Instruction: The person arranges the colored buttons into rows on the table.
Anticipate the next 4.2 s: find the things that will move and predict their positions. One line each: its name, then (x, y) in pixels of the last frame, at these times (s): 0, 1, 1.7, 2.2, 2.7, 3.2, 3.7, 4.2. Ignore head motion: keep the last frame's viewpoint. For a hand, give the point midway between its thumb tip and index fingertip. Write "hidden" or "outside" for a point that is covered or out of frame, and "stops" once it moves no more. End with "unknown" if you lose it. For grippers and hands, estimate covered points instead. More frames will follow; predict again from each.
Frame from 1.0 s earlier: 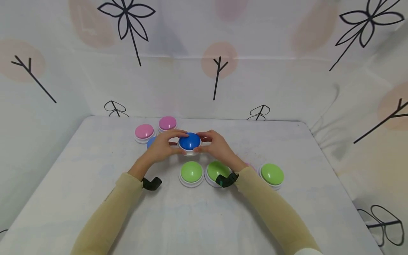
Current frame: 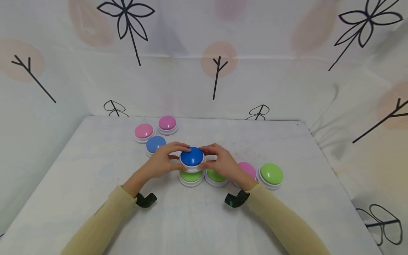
dark blue button: (192, 159) (193, 178) (189, 195) (188, 201) stops
left hand: (195, 159) (194, 178) (190, 194) (190, 200) (190, 198) (185, 191) (175, 176) (160, 156)
right hand: (203, 158) (205, 177) (200, 194) (198, 200) (198, 198) (202, 193) (195, 176) (179, 154)

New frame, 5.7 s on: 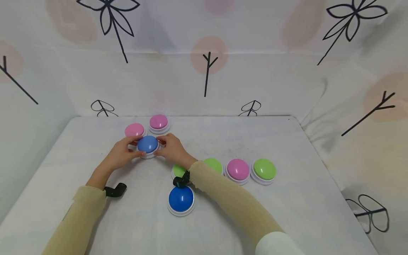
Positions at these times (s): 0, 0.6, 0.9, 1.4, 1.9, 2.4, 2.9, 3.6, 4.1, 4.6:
light blue button: (148, 147) (148, 146) (148, 146) (148, 146) (148, 143) (157, 145) (171, 152) (189, 163) (201, 172) (209, 181)
left hand: (148, 145) (148, 146) (148, 145) (148, 144) (149, 141) (158, 144) (172, 151) (191, 162) (201, 171) (208, 180)
right hand: (160, 146) (161, 147) (161, 147) (161, 146) (163, 142) (170, 145) (184, 151) (203, 163) (213, 172) (221, 181)

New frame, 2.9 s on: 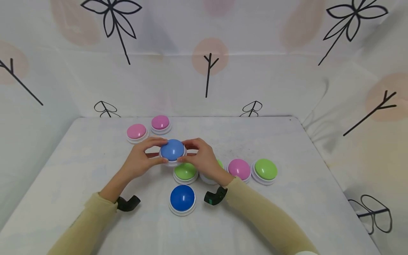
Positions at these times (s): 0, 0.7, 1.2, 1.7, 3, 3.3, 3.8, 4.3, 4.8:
light blue button: (172, 152) (191, 163) (202, 171) (210, 181) (214, 198) stops
left hand: (174, 151) (192, 162) (202, 171) (210, 179) (214, 195) (214, 196) (214, 194) (210, 192) (198, 175)
right hand: (185, 151) (204, 162) (214, 172) (222, 181) (226, 198) (225, 199) (227, 197) (225, 188) (207, 164)

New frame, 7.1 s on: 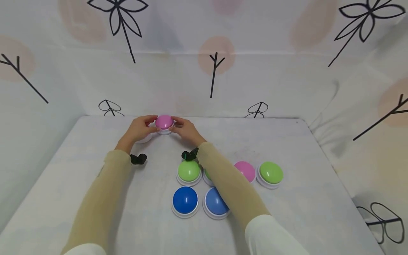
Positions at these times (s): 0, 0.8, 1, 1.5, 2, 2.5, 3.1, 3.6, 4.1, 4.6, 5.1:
magenta pink button: (164, 124) (165, 129) (164, 129) (164, 128) (163, 125) (167, 124) (178, 130) (190, 138) (205, 152) (218, 165) (229, 176)
left hand: (164, 122) (165, 127) (167, 129) (167, 127) (165, 124) (170, 124) (182, 129) (194, 138) (209, 151) (223, 164) (233, 175)
right hand: (175, 122) (176, 127) (175, 129) (175, 127) (174, 123) (177, 121) (189, 126) (203, 135) (219, 149) (232, 164) (242, 174)

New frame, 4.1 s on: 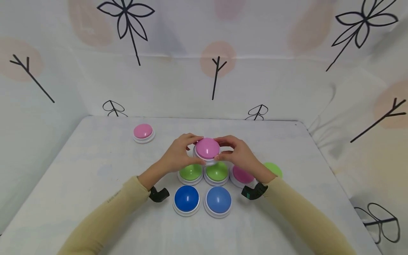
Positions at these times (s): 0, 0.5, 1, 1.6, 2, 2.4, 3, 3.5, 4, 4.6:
magenta pink button: (207, 151) (219, 164) (229, 175) (245, 193) (247, 202) stops
left hand: (211, 150) (224, 163) (233, 174) (245, 189) (248, 198) (248, 198) (248, 198) (245, 197) (229, 188) (194, 166)
right hand: (220, 149) (232, 163) (242, 173) (258, 191) (261, 201) (262, 202) (261, 203) (264, 199) (258, 187) (241, 172)

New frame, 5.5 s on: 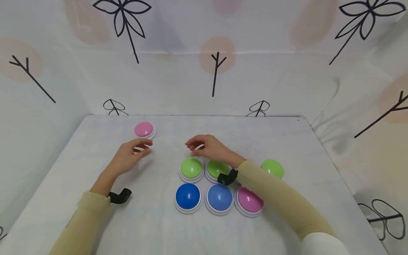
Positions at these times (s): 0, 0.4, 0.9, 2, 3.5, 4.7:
light pink button: (144, 130) (144, 130) (144, 130) (144, 131) (151, 125) (192, 135)
left hand: (156, 148) (146, 139) (144, 133) (148, 131) (154, 125) (195, 134)
right hand: (195, 150) (179, 142) (162, 136) (156, 133) (164, 124) (204, 133)

